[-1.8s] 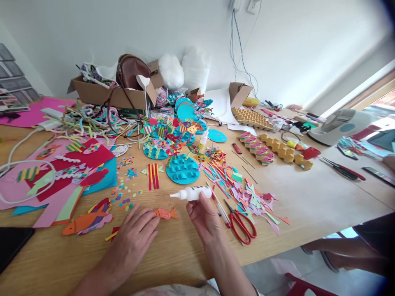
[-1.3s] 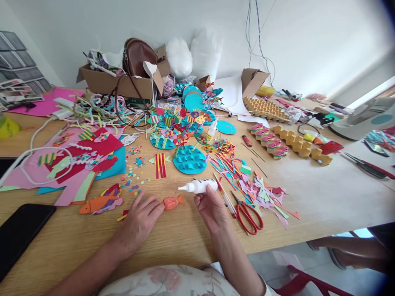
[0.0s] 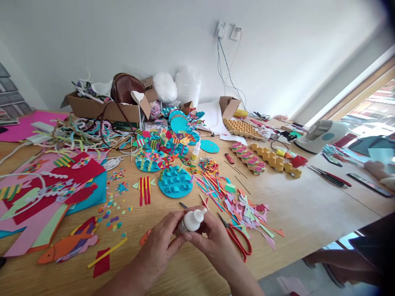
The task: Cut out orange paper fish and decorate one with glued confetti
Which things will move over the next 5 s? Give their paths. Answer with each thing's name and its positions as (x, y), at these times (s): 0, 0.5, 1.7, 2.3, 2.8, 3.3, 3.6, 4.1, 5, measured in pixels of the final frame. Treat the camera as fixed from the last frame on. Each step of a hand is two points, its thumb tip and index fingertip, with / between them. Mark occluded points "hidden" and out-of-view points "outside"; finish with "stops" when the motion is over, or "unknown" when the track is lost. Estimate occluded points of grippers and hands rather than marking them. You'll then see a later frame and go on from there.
white glue bottle: (193, 220) (211, 154) (195, 150) stops
left hand: (188, 233)/(191, 216) (160, 237)/(165, 243) (91, 208)/(96, 208) (100, 210)/(103, 212) (96, 208)/(99, 211) (105, 212)/(109, 214) (114, 219)/(118, 222) (111, 213)/(114, 218) (122, 181)/(123, 177)
right hand: (182, 235)/(182, 225) (207, 157)/(208, 156) (210, 164)/(209, 162) (196, 229)/(194, 225) (182, 238)/(177, 237) (177, 244)/(171, 244) (176, 247)/(170, 249) (177, 250)/(170, 254) (174, 252)/(165, 254)

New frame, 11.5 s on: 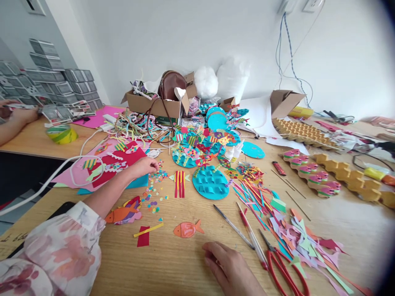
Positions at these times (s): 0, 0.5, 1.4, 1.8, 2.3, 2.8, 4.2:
left hand: (160, 170)/(160, 168) (165, 173)/(165, 169) (163, 168)/(163, 164) (157, 172)/(157, 173) (150, 193)/(154, 195) (153, 208)/(156, 211) (154, 208)/(157, 212)

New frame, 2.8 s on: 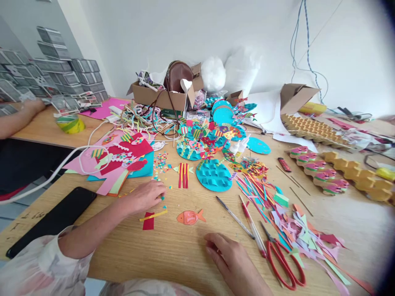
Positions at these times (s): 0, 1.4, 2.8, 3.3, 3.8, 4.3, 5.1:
green confetti dot: hidden hidden hidden (172, 193) (180, 200) (181, 201) (190, 209)
left hand: (158, 196)/(161, 200) (159, 197)/(162, 200) (161, 189)/(158, 194) (169, 192)/(169, 192) (175, 199)/(177, 200) (178, 201)/(178, 201) (174, 213)/(177, 219)
right hand: (211, 247)/(202, 247) (209, 247)/(202, 248) (210, 247)/(202, 246) (196, 210)/(192, 214) (185, 202)/(182, 205) (185, 204)/(182, 207) (195, 208)/(190, 211)

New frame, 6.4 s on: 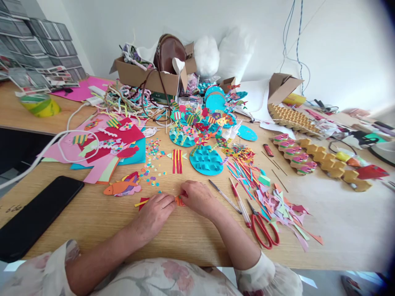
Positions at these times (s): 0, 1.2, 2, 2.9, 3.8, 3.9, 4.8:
left hand: (170, 208)/(177, 205) (170, 208)/(177, 205) (171, 209)/(177, 205) (166, 203)/(180, 203) (151, 179)/(153, 179) (151, 178)/(154, 179) (152, 174)/(152, 180)
right hand: (184, 195)/(183, 196) (186, 193)/(181, 196) (185, 194)/(180, 199) (194, 190)/(188, 193) (199, 212)/(194, 220) (200, 214)/(196, 222) (205, 215)/(201, 223)

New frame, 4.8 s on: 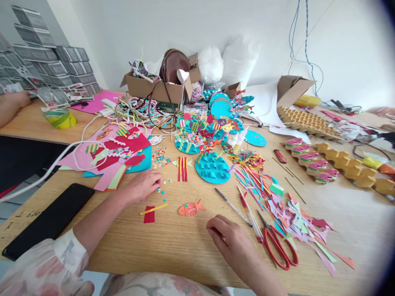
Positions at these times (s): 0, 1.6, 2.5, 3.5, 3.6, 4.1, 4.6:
purple confetti dot: hidden (160, 181) (171, 188) (178, 194) (178, 194) (181, 197) (191, 213)
left hand: (157, 182)/(157, 188) (163, 181)/(159, 180) (172, 184)/(171, 190) (181, 192)/(175, 197) (179, 192)/(175, 197) (180, 198)/(176, 202) (178, 213)/(181, 220)
right hand: (211, 227)/(207, 236) (182, 198)/(178, 200) (176, 189)/(170, 192) (180, 194)/(183, 199) (181, 193)/(183, 199) (185, 199)/(187, 204) (195, 215)/(190, 219)

